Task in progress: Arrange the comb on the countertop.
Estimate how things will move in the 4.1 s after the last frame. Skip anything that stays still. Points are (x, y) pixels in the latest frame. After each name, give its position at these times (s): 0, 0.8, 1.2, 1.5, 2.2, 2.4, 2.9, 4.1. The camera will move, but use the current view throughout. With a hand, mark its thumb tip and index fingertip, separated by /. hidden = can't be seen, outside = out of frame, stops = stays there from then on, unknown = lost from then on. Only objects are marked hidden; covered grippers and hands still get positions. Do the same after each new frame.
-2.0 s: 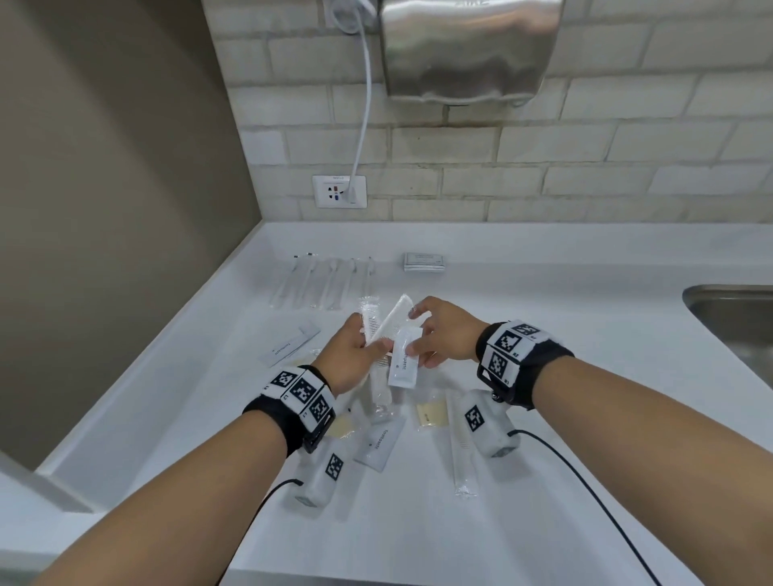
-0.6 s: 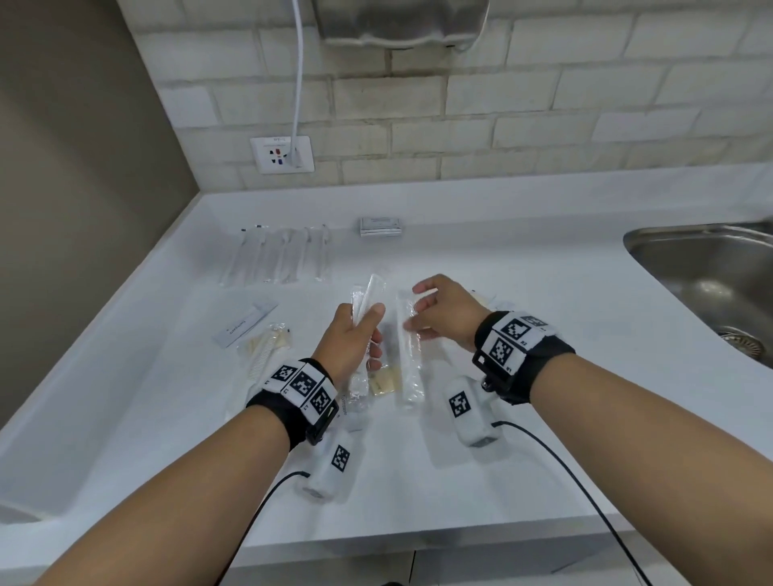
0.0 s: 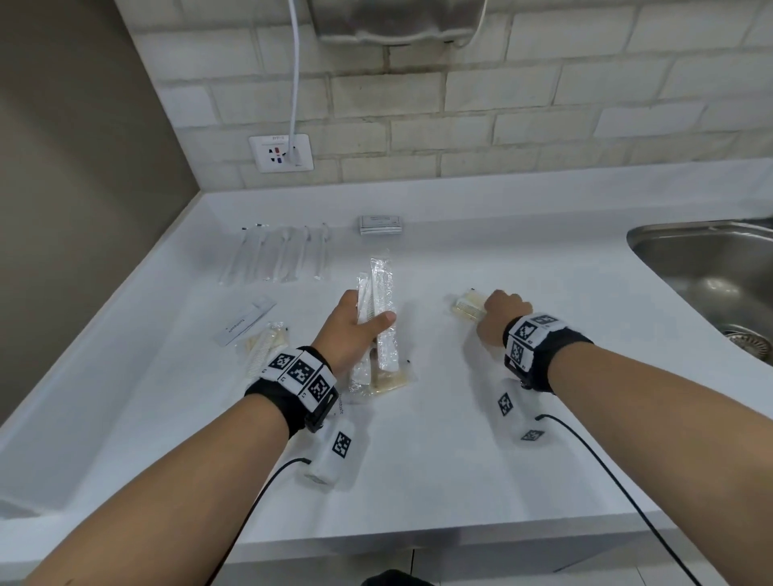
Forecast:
white comb in clear wrapper: (362, 338) (202, 310) (177, 310) (214, 296) (347, 224) (359, 238) (358, 244) (366, 260)
white comb in clear wrapper: (379, 314) hidden hidden hidden hidden hidden hidden (377, 250)
white comb in clear wrapper: (385, 317) (225, 303) (198, 295) (235, 288) (361, 233) (370, 249) hidden (395, 265)
white comb in clear wrapper: hidden (276, 333) (250, 336) (286, 325) (425, 206) (406, 217) (398, 241) hidden
left hand: (393, 311)/(380, 304) (231, 294)/(218, 294) (202, 286)/(193, 286) (241, 277)/(226, 274) (371, 219)/(348, 219) (377, 237)/(348, 233) (370, 253)/(345, 246) (378, 234)/(376, 234)
right hand: (487, 320)/(492, 309) (268, 355)/(296, 349) (251, 359)/(267, 346) (291, 336)/(296, 327) (411, 230)/(421, 222) (398, 242)/(408, 237) (394, 261)/(404, 252) (412, 247)/(424, 253)

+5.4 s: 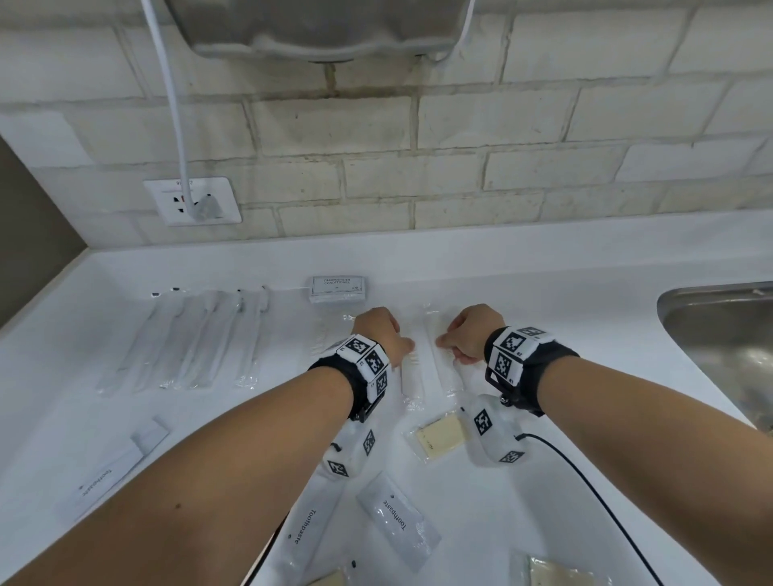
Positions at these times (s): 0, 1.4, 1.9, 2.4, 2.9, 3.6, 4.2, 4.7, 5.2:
white comb in clear wrapper: hidden (343, 350) (346, 351) (347, 351) (349, 351) (346, 344) (346, 345) (348, 346) (348, 334)
white comb in clear wrapper: (411, 362) (401, 333) (401, 333) (401, 333) (401, 333) hidden hidden hidden (407, 360)
white comb in clear wrapper: (444, 356) (428, 327) stops
left hand: (412, 340)/(397, 332) (301, 384)/(302, 360) (303, 383)/(301, 366) (307, 382)/(306, 363) (309, 378)/(305, 368) (345, 393)/(341, 361) (345, 395)/(341, 360) (344, 390)/(340, 366) (380, 395)/(372, 359)
right hand: (438, 343)/(449, 342) (319, 396)/(332, 367) (322, 399)/(337, 373) (330, 397)/(341, 370) (331, 391)/(338, 356) (370, 392)/(376, 361) (366, 395)/(375, 365) (369, 387)/(372, 358) (404, 386)/(403, 346)

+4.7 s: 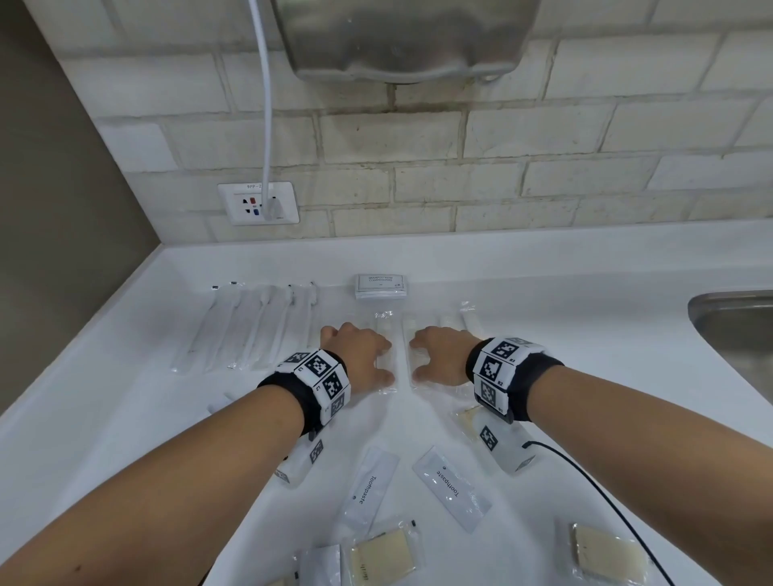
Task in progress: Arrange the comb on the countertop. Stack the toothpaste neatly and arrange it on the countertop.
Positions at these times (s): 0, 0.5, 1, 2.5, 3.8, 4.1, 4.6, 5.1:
white comb in clear wrapper: (470, 320) (470, 320) (470, 320) (475, 342) stops
white toothpaste sachet: (368, 488) (368, 488) (368, 488) (368, 488) (369, 484) (352, 494) (296, 465) (248, 464)
white toothpaste sachet: (452, 488) (452, 488) (452, 488) (452, 488) (425, 464) (421, 483) (357, 461) (277, 452)
left hand: (395, 374)/(388, 354) (428, 380)/(418, 348) (427, 380)/(418, 351) (461, 384)/(451, 355) (360, 501)/(341, 495) (342, 511)/(336, 503) (286, 480)/(288, 448) (252, 475)/(253, 453)
right hand: (417, 372)/(417, 348) (449, 372)/(446, 338) (450, 374)/(447, 349) (488, 368)/(474, 332) (441, 510)/(440, 456) (426, 511)/(446, 501) (362, 471)/(332, 471) (281, 463)/(283, 443)

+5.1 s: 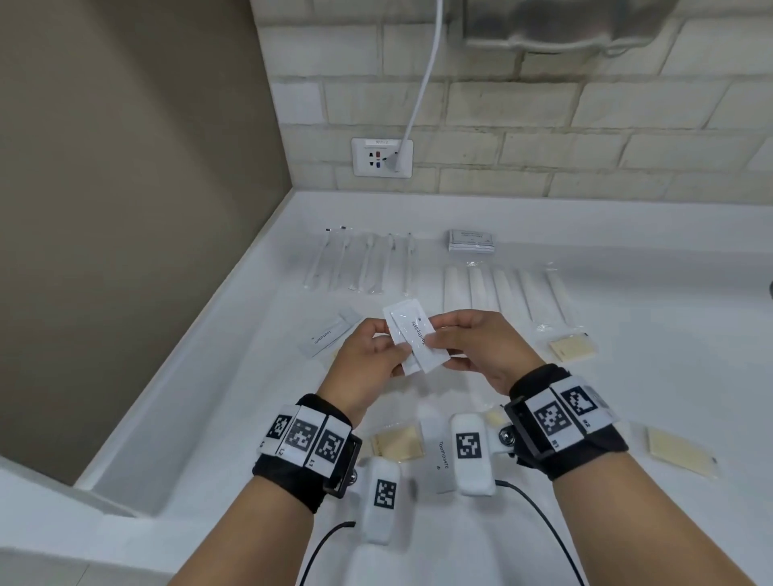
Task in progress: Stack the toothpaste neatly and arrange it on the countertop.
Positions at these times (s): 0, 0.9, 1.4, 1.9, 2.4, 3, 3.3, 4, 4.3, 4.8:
white toothpaste sachet: (400, 338) (396, 320) (401, 334) (378, 327) (350, 323) (289, 278) (281, 276) (298, 286) (321, 289) (390, 300)
white toothpaste sachet: (419, 335) (429, 347) (408, 330) hidden hidden hidden hidden hidden hidden hidden
white toothpaste sachet: (438, 457) (438, 457) (438, 457) (436, 437) (375, 328) (297, 284) hidden hidden hidden hidden
pair of white toothpaste sachets: (329, 332) (329, 332) (329, 332) (329, 332) (329, 332) (329, 332) (325, 335) (352, 274) (369, 286) (417, 302)
left hand: (406, 344)/(404, 331) (384, 325)/(400, 310) (403, 340)/(405, 329) (378, 326)/(380, 316) (339, 331)/(355, 323) (277, 280)/(280, 264) (265, 275)/(268, 259) (279, 285)/(288, 270) (307, 291)/(318, 276) (382, 281)/(395, 287)
right hand: (428, 338)/(425, 328) (444, 340)/(421, 334) (417, 356)/(440, 338) (437, 454)/(428, 409) (365, 336)/(370, 301) (338, 289)/(348, 290) (323, 328)/(327, 306) (357, 270)/(354, 278) (371, 279)/(369, 292) (421, 299)/(416, 301)

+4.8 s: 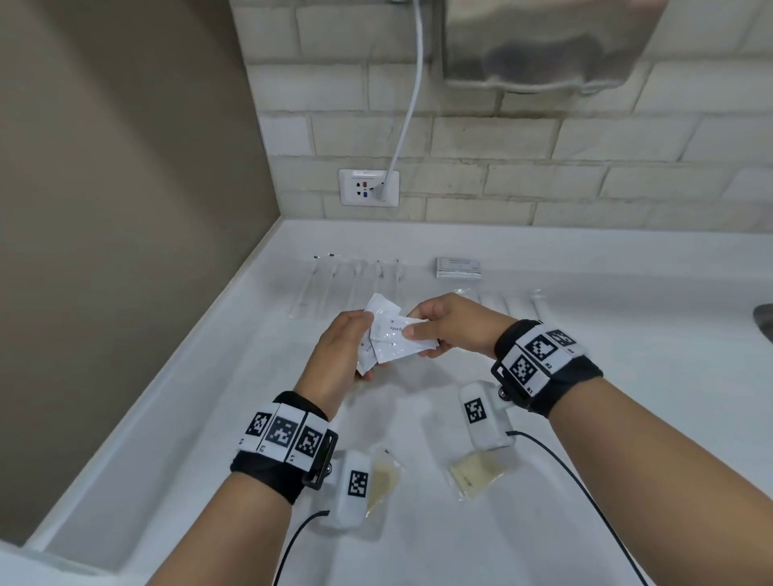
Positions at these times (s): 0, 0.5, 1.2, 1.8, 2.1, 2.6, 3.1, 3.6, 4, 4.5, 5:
white toothpaste sachet: (374, 332) (419, 345) (438, 339) (452, 371) (448, 389) (453, 392) (452, 291) (527, 309) (595, 339) (629, 315) (598, 263)
pair of white toothpaste sachets: (402, 335) (471, 336) (456, 325) hidden hidden hidden hidden hidden hidden hidden hidden
left hand: (366, 315)/(379, 320) (399, 315)/(424, 333) (423, 300)/(448, 326) (447, 374)/(445, 359) (437, 392)/(442, 381) (426, 399)/(429, 382) (458, 309)/(458, 308) (531, 348)/(510, 317) (558, 346)/(618, 286) (615, 329)/(622, 297) (582, 274)/(578, 258)
right hand: (405, 332)/(401, 333) (473, 337)/(475, 319) (445, 331)/(452, 313) (469, 392)/(459, 369) (464, 396)/(475, 395) (459, 396)/(461, 388) (452, 292)/(448, 294) (520, 306)/(510, 299) (588, 343)/(567, 332) (623, 313)/(616, 284) (592, 257)/(590, 241)

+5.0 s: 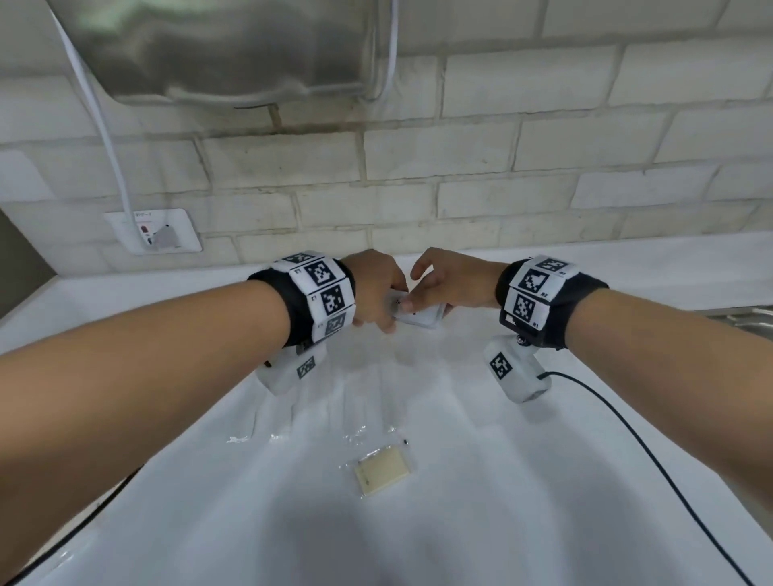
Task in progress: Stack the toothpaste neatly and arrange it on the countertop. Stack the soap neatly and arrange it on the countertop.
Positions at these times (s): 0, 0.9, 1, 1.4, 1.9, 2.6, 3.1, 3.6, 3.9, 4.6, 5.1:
white toothpaste sachet: (417, 311) (391, 311) (391, 312) (387, 310) (388, 310) (378, 308) (377, 308) stops
yellow soap in clear wrapper: (380, 469) (380, 469) (380, 469) (380, 469) (380, 469) (380, 469) (380, 469) (380, 469) (380, 469) (386, 538) outside
yellow soap in clear wrapper: outside outside outside outside outside outside outside outside outside outside (397, 573)
left hand: (398, 328)/(402, 303) (375, 323)/(378, 311) (374, 323)/(377, 310) (368, 319)/(358, 305) (370, 325)/(362, 318) (350, 332)/(343, 315) (348, 328)/(343, 313) (357, 308)/(344, 300) (385, 364)/(363, 357) (368, 585)/(352, 558) outside/(325, 579)
right hand: (401, 308)/(411, 281) (399, 323)/(392, 308) (399, 323)/(393, 308) (404, 322)/(419, 311) (401, 323)/(410, 311) (395, 316)/(403, 308) (394, 314)/(399, 305) (394, 320)/(410, 313) (397, 365)/(424, 354) outside outside

